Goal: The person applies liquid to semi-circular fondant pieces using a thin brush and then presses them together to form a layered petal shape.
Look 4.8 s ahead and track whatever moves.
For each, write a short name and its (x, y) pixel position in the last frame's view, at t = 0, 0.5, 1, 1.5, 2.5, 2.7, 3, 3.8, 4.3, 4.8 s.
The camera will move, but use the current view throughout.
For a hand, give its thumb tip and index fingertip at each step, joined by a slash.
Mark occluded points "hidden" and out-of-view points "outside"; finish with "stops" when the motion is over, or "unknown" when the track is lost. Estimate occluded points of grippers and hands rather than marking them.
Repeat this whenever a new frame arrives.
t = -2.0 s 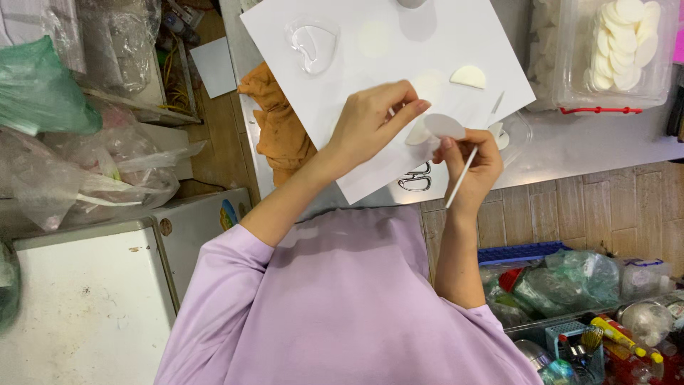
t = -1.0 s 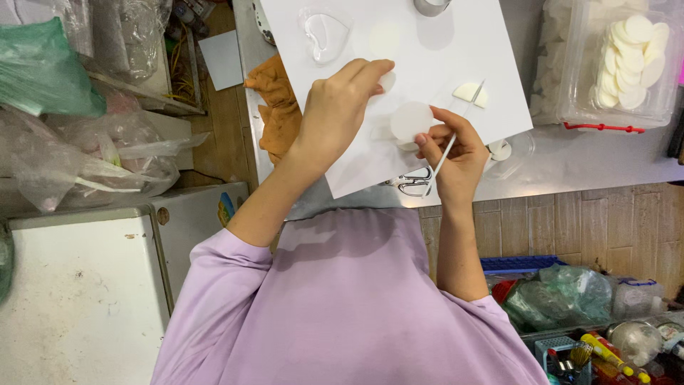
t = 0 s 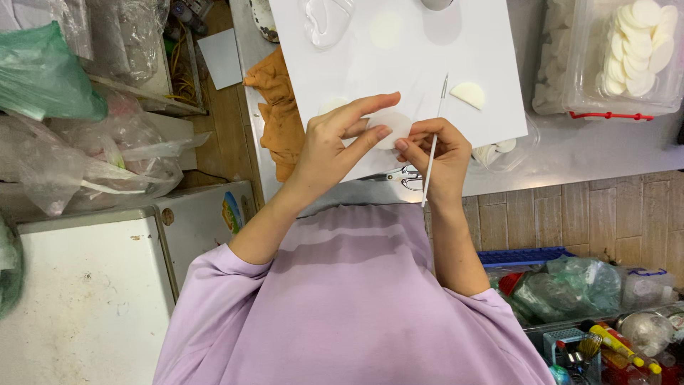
thin white brush: (434, 141) (419, 161) (416, 177) (415, 176) (426, 161) (423, 160) (405, 165) (412, 160) (420, 158) (420, 163)
thin white fondant disc: (390, 129) (400, 171) (399, 193) (398, 194) (393, 152) (388, 156) (384, 155) (372, 152) (384, 159) (385, 168)
left hand: (387, 126)/(395, 92) (386, 177)/(385, 181) (395, 210)/(384, 197) (394, 205)/(379, 198) (375, 151)/(368, 145) (378, 156)/(368, 143) (380, 155)/(371, 134) (378, 174)/(369, 139) (376, 183)/(372, 147) (378, 187)/(374, 155)
right hand: (398, 140)/(409, 131) (442, 170)/(404, 165) (423, 217)/(387, 173) (422, 214)/(387, 177) (392, 158)/(397, 151) (389, 160)/(390, 156) (371, 169)/(376, 163) (388, 173)/(382, 151) (388, 155)/(392, 154) (391, 163)/(391, 160)

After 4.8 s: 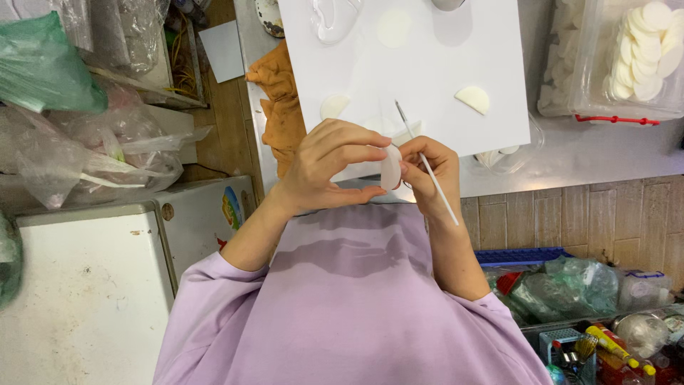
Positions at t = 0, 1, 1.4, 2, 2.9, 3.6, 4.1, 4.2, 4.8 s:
thin white brush: (425, 163) (436, 176) (426, 156) outside (431, 145) (451, 161) (432, 180) (436, 186) (419, 199)
thin white fondant disc: (390, 168) (386, 168) (365, 159) (309, 142) (342, 160) (332, 144) (336, 143) (341, 144) (378, 175)
layered semicircular fondant piece: (408, 133) (408, 133) (408, 133) (408, 133) (408, 133) (408, 133) (410, 160) (412, 166) (384, 181)
left hand: (384, 187)/(380, 156) (373, 199)/(375, 164) (353, 185)/(357, 154) (285, 155)/(301, 135) (311, 167)/(337, 151) (306, 155)/(328, 139) (311, 150)/(333, 137) (315, 152)/(337, 139) (361, 193)/(369, 169)
right hand: (396, 162)/(396, 159) (374, 178)/(386, 171) (374, 198)/(380, 149) (359, 3)/(362, 6) (376, 161)/(370, 151) (405, 137)/(403, 135) (413, 175)/(411, 164) (422, 173)/(417, 168) (392, 190)/(393, 185)

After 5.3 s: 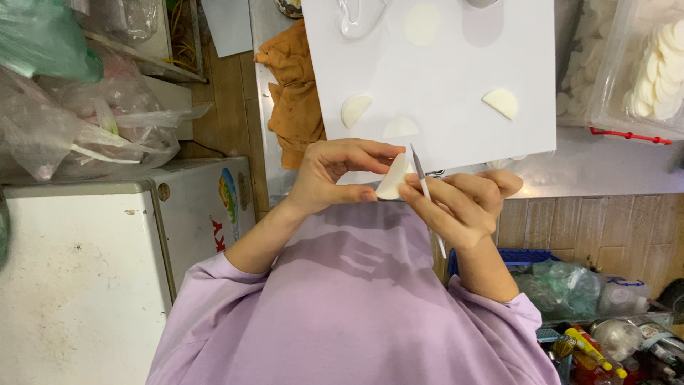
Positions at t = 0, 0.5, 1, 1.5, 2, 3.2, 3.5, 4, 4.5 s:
thin white brush: (429, 200) (432, 186) (421, 174) (424, 168) (420, 168) (424, 177) (424, 181) (423, 182) (417, 185)
thin white fondant disc: (393, 176) (390, 169) (375, 156) (383, 170) (382, 171) (397, 163) (395, 167) (395, 167) (396, 172)
layered semicircular fondant piece: (395, 180) (390, 169) (376, 156) (383, 169) (382, 171) (396, 162) (394, 166) (394, 165) (394, 171)
left hand: (374, 197)/(383, 170) (377, 163)/(378, 155) (378, 168)/(375, 140) (378, 170)/(374, 151) (388, 196)/(373, 154) (383, 168)/(383, 159) (380, 163)/(374, 161) (381, 161)/(372, 156) (382, 162)/(378, 160)
right hand: (402, 186)/(405, 185) (398, 168)/(408, 174) (386, 173)/(398, 159) (394, 171)/(400, 158) (394, 172)/(399, 160) (396, 167)/(400, 163) (394, 169)/(397, 165) (392, 167)/(393, 163) (388, 170)/(392, 164)

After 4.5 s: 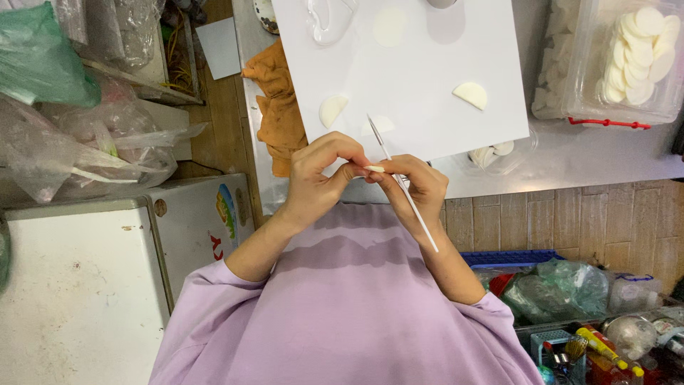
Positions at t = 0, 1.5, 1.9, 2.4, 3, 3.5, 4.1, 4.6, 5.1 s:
thin white brush: (402, 184) (503, 156) (575, 144) (581, 146) (573, 142) (549, 139) (554, 158) stops
thin white fondant disc: (374, 169) (484, 152) (490, 122) stops
layered semicircular fondant piece: (374, 169) (484, 152) (490, 122) stops
thin white fondant disc: (390, 26) (390, 26) (390, 26) (413, 50) (442, 81) (493, 139) (504, 152) (513, 150) (514, 158)
left hand: (366, 163)/(362, 161) (449, 161)/(443, 160) (424, 127)/(417, 114) (402, 47)/(409, 38) (428, 88)/(428, 72) (487, 139)/(483, 123) (522, 167)/(508, 143) (532, 173)/(524, 147) (531, 162)/(530, 148)
right hand: (373, 171)/(376, 166) (475, 160)/(478, 140) (563, 133)/(552, 122) (564, 132)/(553, 125) (542, 132)/(541, 125) (506, 136)/(510, 119) (516, 152)/(517, 134) (518, 147)/(519, 144) (515, 154)/(520, 147)

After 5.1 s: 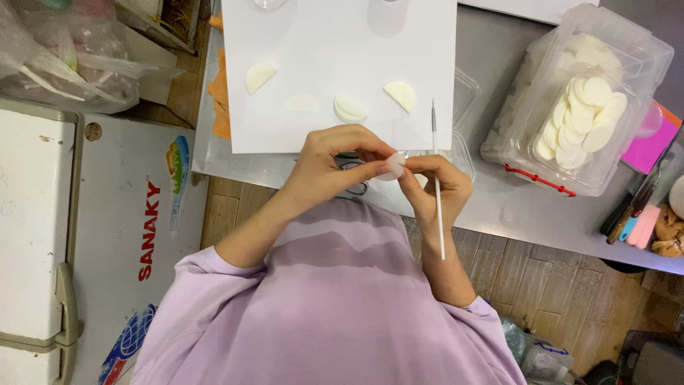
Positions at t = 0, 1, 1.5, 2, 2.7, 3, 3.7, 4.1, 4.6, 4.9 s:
thin white brush: (437, 180) (433, 182) (431, 184) (430, 182) (437, 178) (432, 175) (388, 169) (332, 157) (294, 154) (293, 151)
thin white fondant disc: (391, 167) (390, 171) (388, 170) (389, 168) (394, 160) (389, 157) (334, 150) (260, 125) (224, 127) (220, 128)
left hand: (388, 168)/(392, 154) (386, 167)/(389, 159) (383, 169)/(381, 165) (388, 164)/(392, 161) (387, 161)/(383, 154) (384, 163)/(378, 151) (331, 152)/(319, 145) (268, 153)/(259, 104) (232, 153)/(228, 104) (222, 153)/(230, 107)
right hand: (398, 165)/(405, 160) (394, 176)/(396, 170) (393, 174)/(393, 168) (394, 169)/(391, 167) (404, 162)/(403, 158) (397, 157)/(398, 153) (353, 152)/(356, 148) (303, 138)/(307, 133) (264, 143)/(274, 129) (259, 148)/(271, 131)

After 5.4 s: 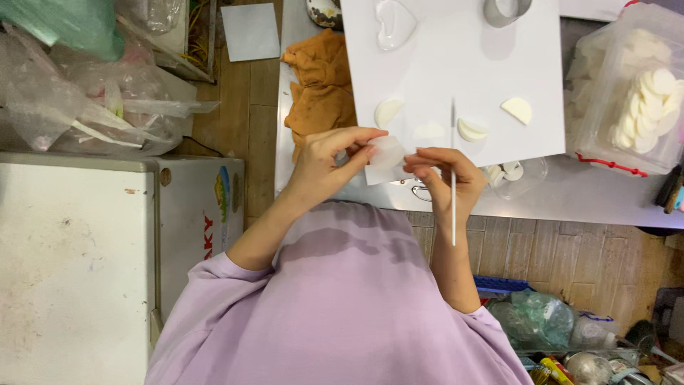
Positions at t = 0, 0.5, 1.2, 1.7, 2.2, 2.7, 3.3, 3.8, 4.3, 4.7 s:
thin white brush: (453, 172) (508, 155) (534, 156) (495, 162) (489, 148) (511, 149) (496, 149) (474, 129) (505, 119) (500, 127)
thin white fondant disc: (471, 129) (475, 136) (477, 158) (450, 145) (440, 136) (457, 144) (440, 129) (419, 113) (413, 128) (415, 134)
layered semicircular fondant piece: (471, 129) (475, 136) (477, 158) (450, 145) (440, 136) (457, 144) (440, 129) (419, 113) (413, 128) (415, 134)
thin white fondant disc: (385, 152) (428, 139) (452, 150) (448, 140) (442, 129) (454, 139) (439, 124) (429, 114) (458, 100) (454, 110)
left hand: (374, 149)/(383, 131) (415, 134)/(409, 127) (439, 149)/(437, 138) (438, 152)/(435, 135) (428, 143)/(426, 127) (434, 145)/(435, 131) (433, 130)/(424, 111) (411, 116)/(409, 99) (408, 124)/(410, 107) (402, 131)/(408, 127)
right hand: (414, 165)/(422, 153) (472, 150)/(488, 133) (484, 156)/(495, 153) (451, 150)/(459, 149) (448, 138)/(451, 136) (454, 163)/(473, 147) (468, 135)/(468, 125) (440, 118)/(442, 115) (469, 102)/(475, 104) (466, 114)/(470, 112)

